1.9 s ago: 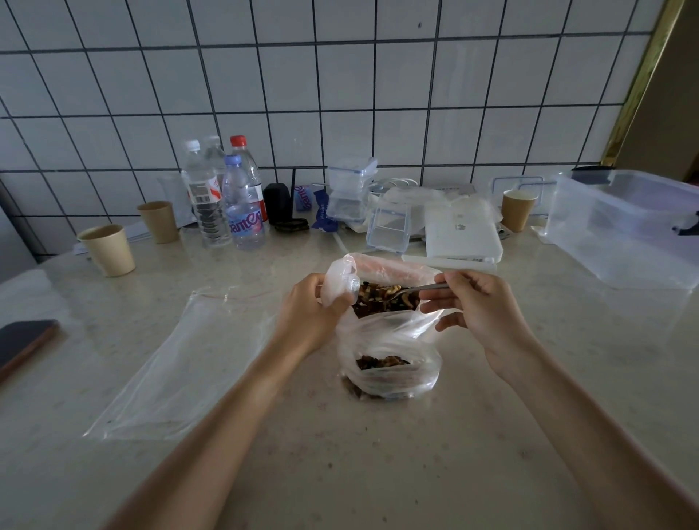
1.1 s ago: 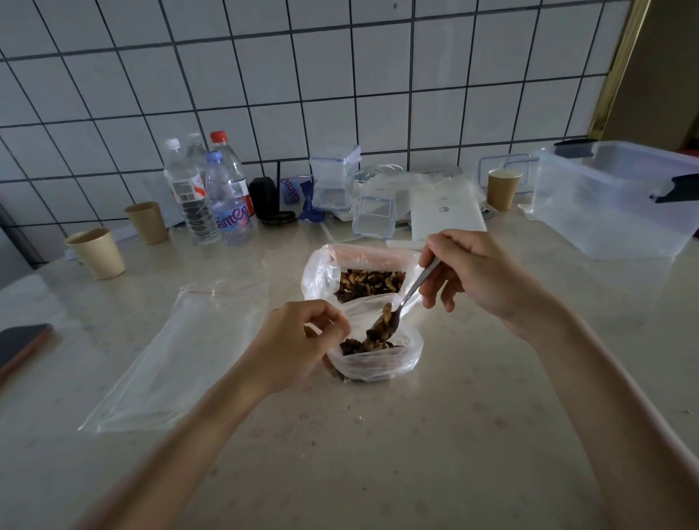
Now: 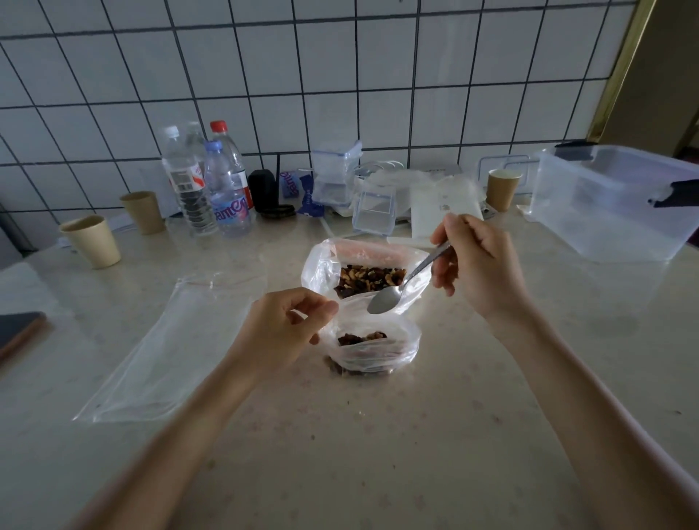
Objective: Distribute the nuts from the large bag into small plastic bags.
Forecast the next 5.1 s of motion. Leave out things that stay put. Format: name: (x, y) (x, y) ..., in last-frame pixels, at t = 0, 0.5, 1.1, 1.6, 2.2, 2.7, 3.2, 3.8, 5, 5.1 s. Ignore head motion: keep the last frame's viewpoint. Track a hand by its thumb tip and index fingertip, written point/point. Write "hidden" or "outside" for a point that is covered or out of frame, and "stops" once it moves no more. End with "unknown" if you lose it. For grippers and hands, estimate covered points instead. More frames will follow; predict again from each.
metal spoon: (408, 279) (399, 279) (398, 279) (388, 281) (393, 266) (410, 265) (386, 296) (401, 267) (390, 287) (389, 287)
left hand: (334, 304)/(331, 312) (334, 268)/(298, 262) (324, 292)/(329, 282) (331, 288)/(329, 273) (330, 274)/(321, 266) (329, 306)/(319, 321) (331, 317)/(336, 326) (311, 285)/(298, 295) (331, 292)/(322, 280) (330, 295)/(323, 280)
right hand: (451, 217)/(436, 247) (436, 239)/(424, 263) (419, 267)/(408, 278) (404, 276)/(392, 281) (429, 255)/(415, 261) (442, 236)/(428, 248) (402, 256)/(392, 277) (442, 237)/(427, 252) (413, 264)/(405, 284) (410, 268)/(403, 287)

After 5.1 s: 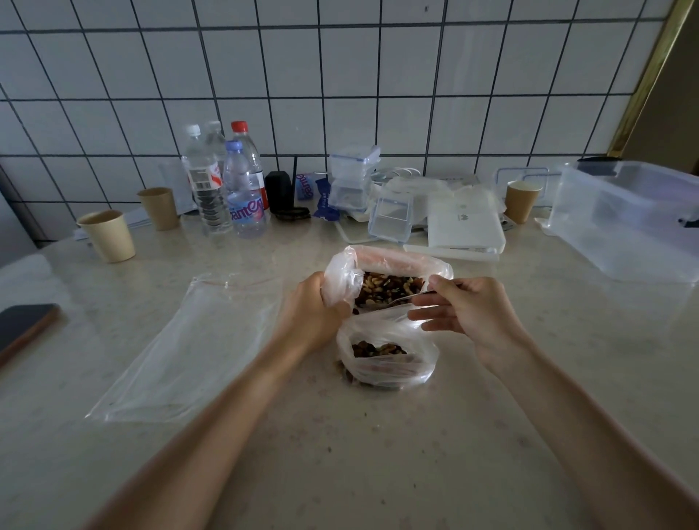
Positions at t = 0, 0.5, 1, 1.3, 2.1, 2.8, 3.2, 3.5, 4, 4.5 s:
metal spoon: (408, 297) (406, 292) (412, 278) (423, 264) (448, 308) (425, 284) (429, 286) (425, 289) (414, 293) (410, 290)
left hand: (347, 302)/(340, 286) (352, 292)/(344, 286) (345, 268)/(343, 281) (334, 274)/(318, 270) (354, 321)/(358, 330) (340, 303)/(337, 319) (350, 270)/(317, 264) (344, 287)/(341, 289) (356, 282)/(353, 286) (355, 279)/(354, 278)
right hand: (431, 278)/(423, 298) (422, 283)/(411, 288) (445, 267)/(433, 274) (466, 251)/(449, 259) (456, 251)/(455, 281) (467, 250)/(451, 267) (445, 262)/(437, 282) (431, 273)/(423, 294) (429, 280)/(416, 295) (430, 281)/(419, 289)

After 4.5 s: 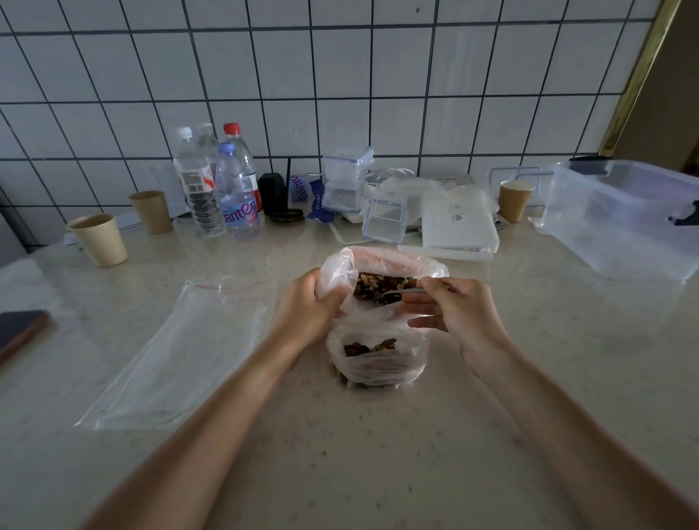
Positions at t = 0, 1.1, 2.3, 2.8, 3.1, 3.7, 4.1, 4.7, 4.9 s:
metal spoon: (404, 291) (472, 269) (414, 302) (399, 309) (391, 316) (391, 316) (391, 316) hidden hidden
left hand: (349, 281)/(348, 280) (347, 313)/(338, 328) (345, 320)/(355, 330) (348, 322)/(355, 330) (336, 302)/(340, 332) (345, 331)/(353, 355) (359, 347)/(356, 352) (338, 309)/(352, 334) (341, 318)/(354, 328)
right hand: (424, 281)/(413, 289) (469, 243)/(450, 261) (440, 233)/(431, 265) (432, 278)/(424, 296) (466, 258)/(476, 289) (408, 338)/(410, 355) (399, 342)/(406, 331) (407, 307)/(403, 337) (411, 320)/(398, 340)

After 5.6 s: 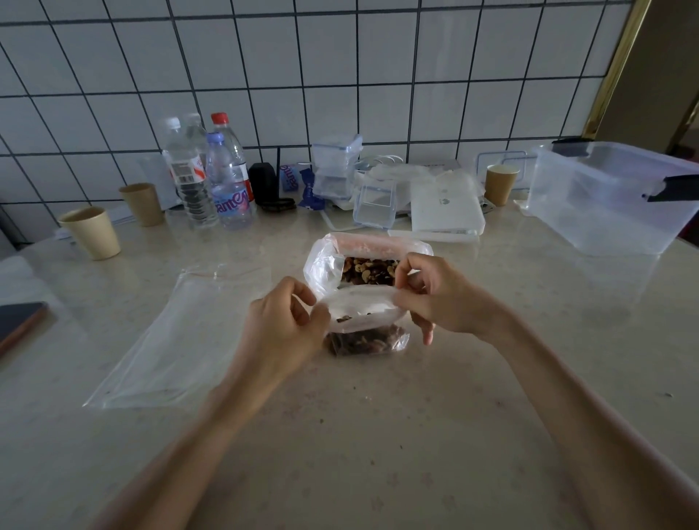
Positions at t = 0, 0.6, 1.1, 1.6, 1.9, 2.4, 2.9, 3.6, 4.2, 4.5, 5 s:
left hand: (325, 305)/(316, 308) (345, 307)/(343, 306) (335, 295)/(328, 309) (355, 275)/(342, 280) (338, 271)/(324, 263) (344, 280)/(333, 294) (340, 316)/(338, 292) (330, 291)/(325, 286) (334, 286)/(328, 268) (321, 283)/(319, 261) (350, 275)/(342, 275)
right hand: (393, 301)/(402, 295) (389, 300)/(395, 293) (398, 291)/(400, 299) (404, 280)/(407, 285) (402, 268)/(418, 268) (400, 288)/(409, 306) (403, 303)/(376, 296) (403, 295)/(419, 303) (411, 292)/(430, 289) (416, 276)/(419, 276) (406, 270)/(412, 266)

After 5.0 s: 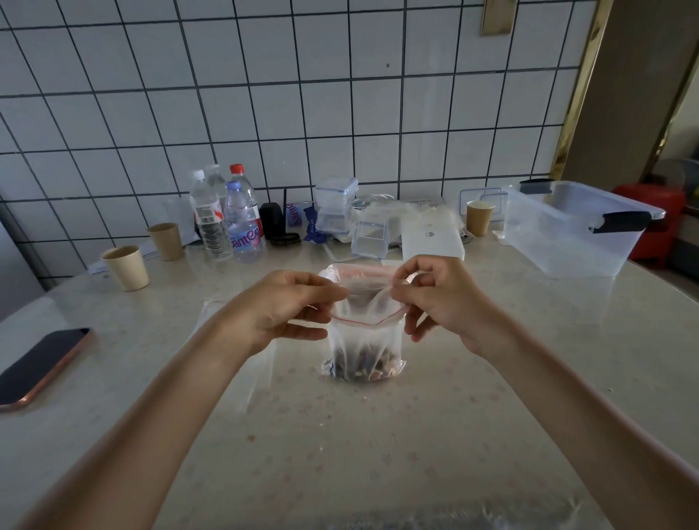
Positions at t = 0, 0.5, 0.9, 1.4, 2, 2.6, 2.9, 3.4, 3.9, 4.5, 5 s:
small clear zip bag with nuts: (364, 335) (361, 330) (358, 325) (350, 327) (347, 323) (353, 315) (354, 314) (357, 319) (361, 307) (452, 292) (472, 259)
left hand: (350, 298)/(343, 298) (345, 275)/(330, 275) (338, 281)/(329, 262) (324, 263)/(324, 257) (334, 298)/(321, 292) (328, 295)/(314, 273) (334, 296)/(312, 273) (346, 328)/(336, 286) (354, 309)/(363, 319) (397, 327)/(404, 321) (417, 358)/(421, 356)
right hand: (393, 294)/(398, 290) (390, 275)/(395, 276) (395, 263)/(388, 267) (384, 283)/(361, 279) (357, 286)/(375, 285) (374, 291)/(393, 277) (378, 283)/(397, 268) (383, 254)/(398, 236) (386, 317)/(390, 315) (467, 290)/(456, 308) (491, 254)/(474, 270)

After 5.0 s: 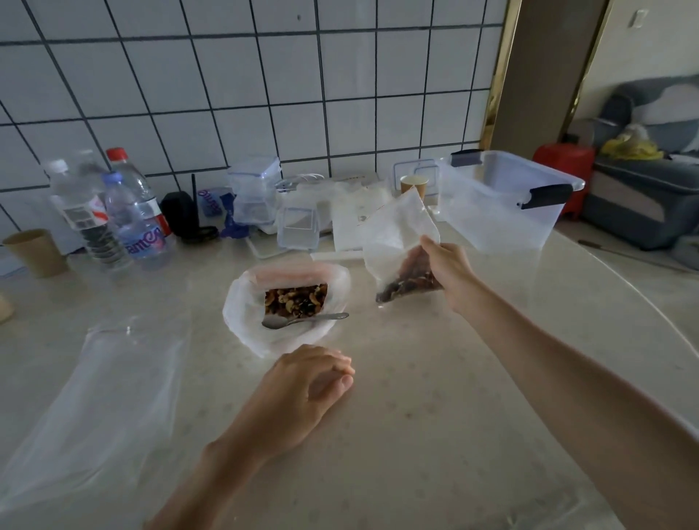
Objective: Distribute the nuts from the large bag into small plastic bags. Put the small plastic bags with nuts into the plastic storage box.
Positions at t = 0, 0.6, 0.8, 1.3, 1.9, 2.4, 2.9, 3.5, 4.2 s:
small clear zip bag with nuts: (402, 254) (400, 273) stops
empty small clear zip bag: (109, 399) (109, 399) (109, 399) (120, 388) (114, 387) (177, 329) (248, 342) (251, 351) (240, 357)
left hand: (348, 376)/(354, 370) (342, 369)/(350, 365) (311, 361)/(319, 352) (107, 371)/(80, 365) (78, 353)/(76, 359) (139, 303)/(135, 305) (162, 235)/(196, 279) (190, 278)/(194, 280) (188, 298)/(200, 295)
right hand: (423, 241)/(407, 260) (425, 245)/(424, 250) (373, 273)/(370, 281) (289, 383)/(289, 384) (293, 384)/(291, 384) (244, 301)/(257, 289) (300, 296)/(280, 288) (311, 272)/(293, 282) (310, 269)/(299, 276)

